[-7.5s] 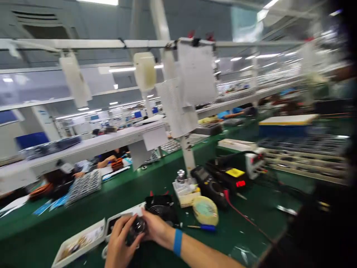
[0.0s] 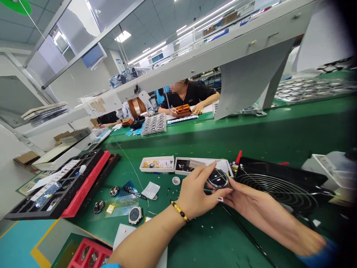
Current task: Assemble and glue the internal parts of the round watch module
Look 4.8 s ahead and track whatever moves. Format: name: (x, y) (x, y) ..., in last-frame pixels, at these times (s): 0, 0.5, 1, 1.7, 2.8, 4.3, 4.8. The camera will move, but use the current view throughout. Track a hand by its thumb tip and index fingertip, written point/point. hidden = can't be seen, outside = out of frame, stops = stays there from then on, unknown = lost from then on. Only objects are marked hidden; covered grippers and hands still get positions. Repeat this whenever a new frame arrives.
left hand: (230, 192)/(218, 163) (231, 192)/(217, 162) (231, 192)/(217, 161) (233, 193)/(219, 162) (233, 192)/(219, 163) (224, 181)/(230, 174) (231, 193)/(228, 173)
right hand: (226, 178)/(213, 174) (226, 177)/(212, 175) (225, 176)/(212, 173) (226, 176)/(212, 174) (227, 179)/(214, 176) (224, 178)/(210, 184) (225, 178)/(212, 179)

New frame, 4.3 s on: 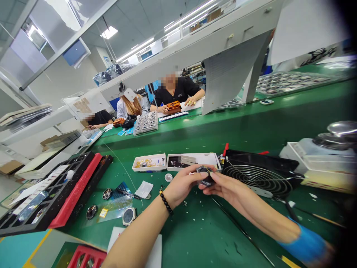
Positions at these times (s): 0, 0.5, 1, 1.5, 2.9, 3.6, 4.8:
round watch module: (205, 176) (208, 174) (207, 174) (208, 174) (197, 165) (196, 165) (209, 169)
left hand: (211, 175)/(216, 167) (216, 186)/(215, 166) (213, 181)/(213, 168) (213, 180)/(215, 170) (199, 167)/(198, 160) (202, 169)/(197, 159) (216, 179)/(210, 160)
right hand: (211, 171)/(199, 178) (212, 172)/(201, 173) (212, 173)/(201, 189) (212, 174)/(201, 191) (213, 169)/(203, 188) (212, 171)/(201, 190) (214, 169)/(202, 181)

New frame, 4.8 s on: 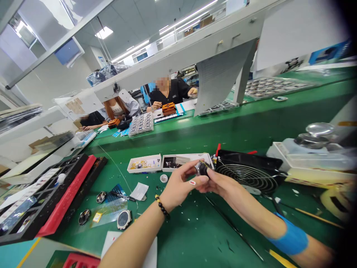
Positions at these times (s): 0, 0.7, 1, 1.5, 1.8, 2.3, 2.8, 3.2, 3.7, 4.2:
right hand: (207, 169)/(196, 181) (210, 169)/(195, 171) (211, 170)/(195, 171) (212, 170)/(196, 170) (212, 170)/(196, 173) (211, 170)/(197, 174) (212, 171)/(197, 176) (211, 171)/(196, 172) stops

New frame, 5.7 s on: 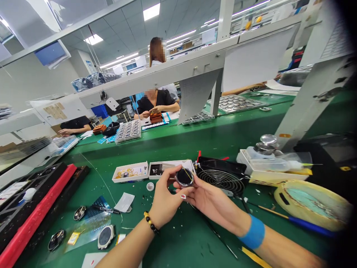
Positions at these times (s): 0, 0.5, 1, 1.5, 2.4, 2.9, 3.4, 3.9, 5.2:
left hand: (191, 189)/(182, 169) (193, 189)/(182, 169) (194, 189)/(182, 169) (194, 189)/(182, 169) (189, 192)/(189, 174) (188, 192)/(190, 175) (187, 192)/(189, 173) (187, 192)/(188, 174) (188, 187)/(181, 167)
right hand: (192, 174)/(178, 175) (192, 174)/(178, 174) (192, 175)/(178, 176) (192, 177)/(179, 177) (192, 172)/(180, 179) (192, 173)/(181, 179) (191, 172)/(180, 179) (190, 173)/(179, 180) (190, 176)/(178, 186)

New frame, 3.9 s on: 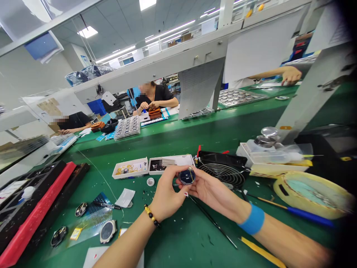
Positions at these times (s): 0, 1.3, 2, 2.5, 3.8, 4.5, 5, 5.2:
left hand: (187, 186)/(188, 168) (188, 182)/(182, 162) (191, 184)/(182, 163) (191, 183)/(181, 163) (193, 184)/(183, 165) (194, 186)/(184, 165) stops
right hand: (190, 167)/(179, 175) (190, 171)/(178, 180) (192, 172)/(179, 182) (192, 172)/(181, 183) (191, 173)/(177, 178) (192, 175)/(179, 178) stops

